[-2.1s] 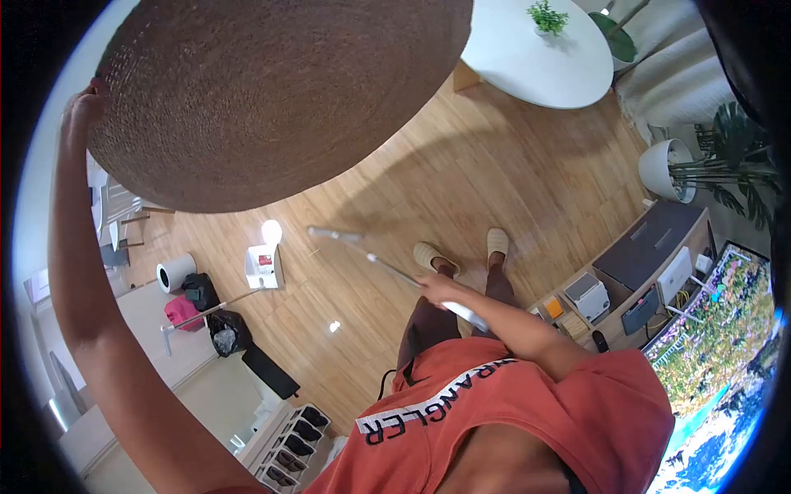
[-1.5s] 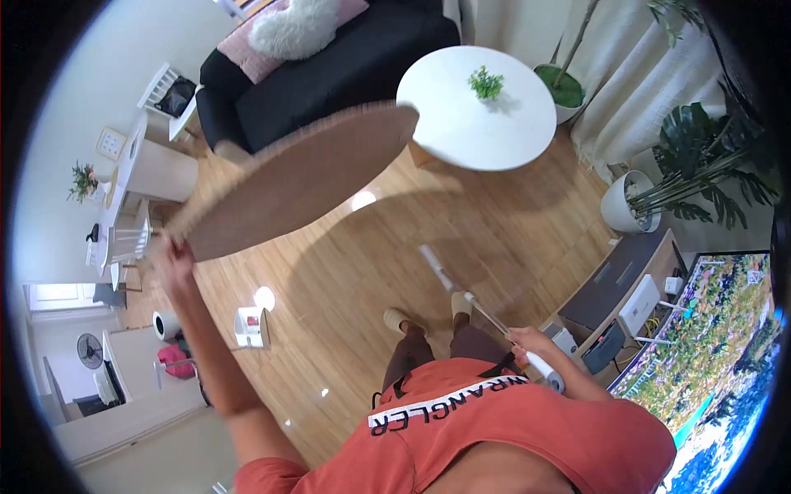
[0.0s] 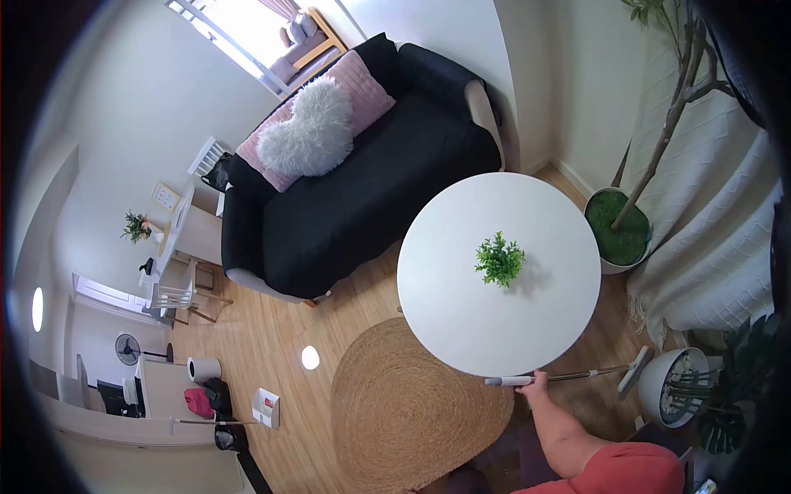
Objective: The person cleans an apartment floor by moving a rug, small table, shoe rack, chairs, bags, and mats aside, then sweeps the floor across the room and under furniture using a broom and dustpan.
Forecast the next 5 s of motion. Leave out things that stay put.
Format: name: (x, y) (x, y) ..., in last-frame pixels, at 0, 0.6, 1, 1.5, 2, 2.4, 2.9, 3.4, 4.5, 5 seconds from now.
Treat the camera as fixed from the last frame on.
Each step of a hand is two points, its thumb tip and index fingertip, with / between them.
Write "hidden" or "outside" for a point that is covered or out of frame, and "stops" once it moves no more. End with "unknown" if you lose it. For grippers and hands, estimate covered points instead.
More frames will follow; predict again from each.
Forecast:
round woven jute rug: (414, 405) (428, 397) (419, 404) (447, 330) stops
white long-handled broom: (569, 377) (558, 369) (546, 374) (551, 371) (584, 339) (584, 342) (579, 365) (532, 378) (492, 368) (493, 353)
round white coffee table: (498, 274) (498, 274) (498, 274) (498, 274) (488, 283) (481, 294) (457, 337) (414, 390) (393, 405) (394, 396)
left hand: (403, 454)/(405, 455) (435, 465)/(436, 466) (450, 464)/(452, 469) (401, 335)/(394, 335) (391, 274)/(397, 279) (383, 285)/(385, 286) (361, 366)/(365, 361) (349, 454)/(352, 448) (372, 452)/(375, 450) (410, 431)/(411, 429)
right hand: (534, 364)/(527, 364) (533, 357)/(524, 358) (528, 357)/(518, 360) (537, 358)/(528, 361) (579, 325)/(574, 325) (586, 330)/(582, 335) (570, 352)/(568, 354) (520, 376)/(521, 374) (469, 374)/(472, 371) (463, 360)/(467, 359)

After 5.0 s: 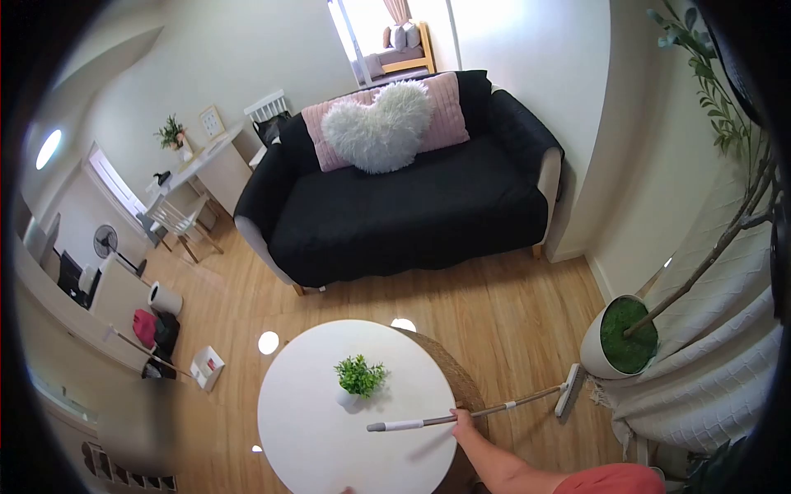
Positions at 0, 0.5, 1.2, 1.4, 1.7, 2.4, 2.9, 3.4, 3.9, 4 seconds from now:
white long-handled broom: (482, 412) (476, 434) (474, 436) (475, 433) (476, 432) (494, 414) (514, 409) (551, 461) (553, 482) (547, 486)
round white coffee table: (357, 417) (351, 424) (355, 428) (355, 427) (354, 427) (373, 419) (367, 401) stops
small green plant in white pot: (358, 379) (358, 379) (358, 379) (358, 379) (358, 379) (358, 379) (358, 379) (354, 414) (338, 412) (338, 412)
left hand: (361, 460)/(362, 458) outside outside outside outside outside (378, 403)/(357, 381) (371, 418)/(344, 408) (355, 467)/(324, 456) (345, 483)/(317, 469)
right hand: (449, 409)/(452, 409) (443, 434)/(443, 431) (445, 445)/(447, 445) (445, 445)/(447, 445) (446, 444)/(448, 446) (470, 421)/(473, 423) (501, 413)/(500, 417) (545, 473)/(543, 476) outside outside

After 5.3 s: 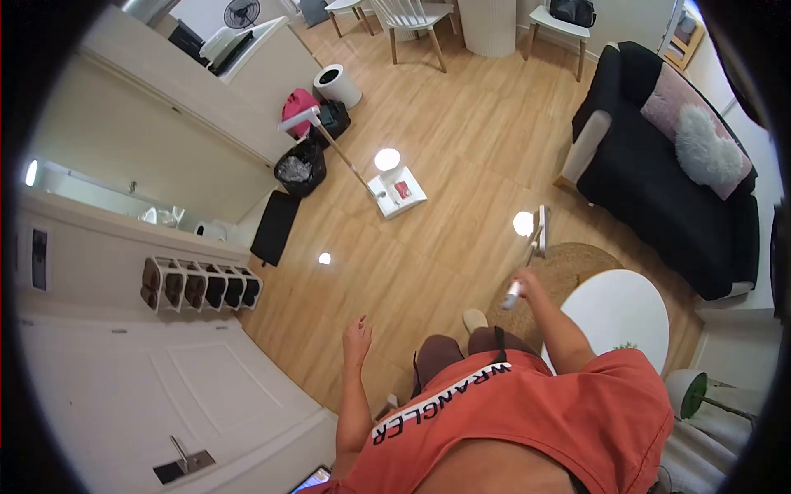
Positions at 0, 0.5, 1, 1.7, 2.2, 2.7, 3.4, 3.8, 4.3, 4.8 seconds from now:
white long-handled broom: (529, 259) (430, 180) (453, 159) (497, 168) (422, 188) (504, 168) (532, 89) (566, 59) (566, 40) (570, 46)
white long-handled dustpan: (397, 191) (397, 191) (376, 170) (368, 186) (372, 192) (375, 171) (375, 171) hidden hidden hidden
left hand: (368, 325)/(364, 316) (313, 124)/(301, 104) (302, 138)/(295, 139) (296, 152)/(290, 154) (286, 162)/(280, 165) (327, 104)/(315, 100) (429, 31)/(425, 28) (508, 3)/(506, 0) (542, 10)/(540, 10) (553, 9)/(551, 10)
right hand: (512, 270)/(510, 270) (433, 194)/(433, 197) (451, 173)/(451, 175) (489, 184)/(490, 186) (434, 204)/(435, 204) (494, 183)/(494, 183) (535, 99)/(536, 99) (558, 60)/(558, 66) (559, 41)/(561, 41) (578, 51)/(578, 51)

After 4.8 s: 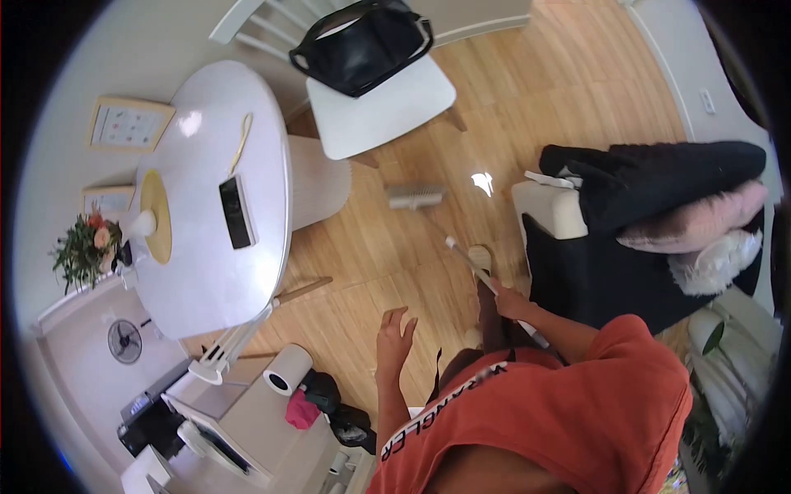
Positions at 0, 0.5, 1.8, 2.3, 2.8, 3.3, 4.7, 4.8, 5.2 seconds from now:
white long-handled broom: (470, 262) (538, 225) (691, 79) (639, 1) outside outside (609, 6) (606, 8) (556, 56)
left hand: (414, 320)/(407, 309) (431, 234)/(425, 218) unknown
right hand: (497, 291)/(491, 268) (548, 251)/(551, 267) (676, 70)/(676, 73) (636, 8)/(639, 14) outside outside (645, 21)/(643, 21) (630, 17)/(631, 15) (572, 57)/(577, 54)

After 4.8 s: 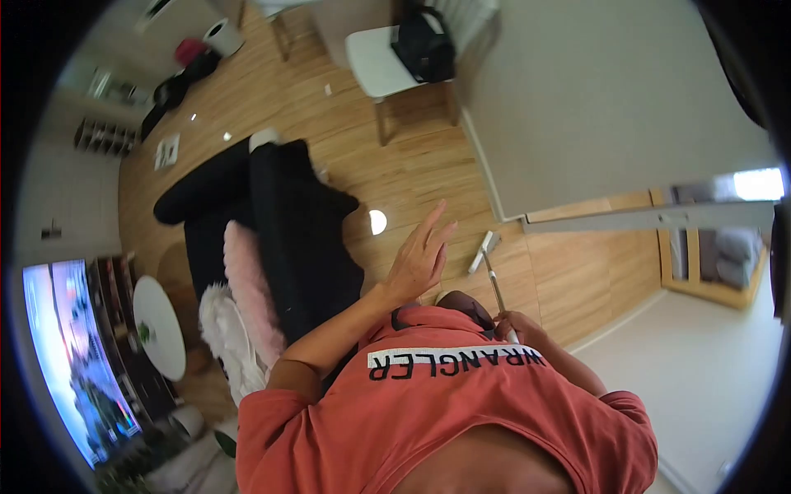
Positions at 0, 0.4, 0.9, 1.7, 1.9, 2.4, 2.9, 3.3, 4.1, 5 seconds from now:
white long-handled broom: (497, 290) (396, 200) (303, 123) (263, 85) (218, 86) (180, 100) (148, 105) (131, 100) (126, 120) (119, 136)
white long-handled dustpan: (167, 152) (167, 152) (167, 152) (167, 152) (167, 152) (167, 152) (167, 152) (167, 152) (109, 139) (95, 163)
left hand: (442, 246)/(452, 224) (345, 214)/(339, 193) (272, 103)/(266, 93) (195, 103)/(191, 103) (186, 92)/(183, 92) (149, 115)/(147, 116) (93, 124)/(91, 122) (82, 128)/(81, 122) (84, 159)/(83, 163) (80, 178)/(80, 187)
right hand: (494, 323)/(497, 325) (401, 221)/(403, 224) (291, 135)/(289, 133) (267, 94)/(268, 92) (221, 92)/(221, 90) (181, 105)/(182, 103) (149, 109)/(149, 107) (136, 97)/(136, 96) (123, 126)/(128, 124) (121, 133)/(123, 131)

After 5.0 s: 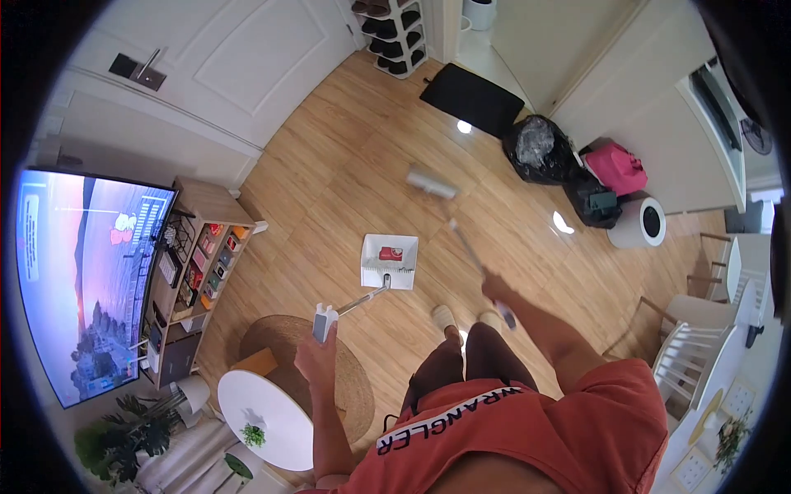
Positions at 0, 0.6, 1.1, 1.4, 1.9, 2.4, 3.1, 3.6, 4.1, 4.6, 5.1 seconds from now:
white long-handled broom: (468, 247) (401, 93) (419, 160) (353, 98) (339, 159) (410, 173) (521, 254) (519, 220) (447, 81) (437, 23) (441, 2)
white long-handled dustpan: (388, 262) (384, 250) (383, 242) (382, 247) (402, 266) (412, 276) (461, 317) (456, 310) (456, 310) hidden hidden
left hand: (335, 325)/(319, 337) (338, 296)/(329, 317) (338, 266)/(335, 287) (364, 295)/(357, 311) (404, 324)/(408, 339) (428, 354)/(436, 374) (506, 408)/(507, 423) (486, 405)/(460, 419) (385, 125)/(358, 131) outside outside
right hand: (484, 284)/(485, 262) (413, 112)/(414, 105) (459, 141)/(449, 145) (367, 105)/(367, 104) (368, 154)/(355, 150) (441, 149)/(436, 149) (556, 235)/(542, 230) (557, 212)/(544, 212) (465, 94)/(462, 96) (474, 31)/(476, 37) (455, 9)/(459, 15)

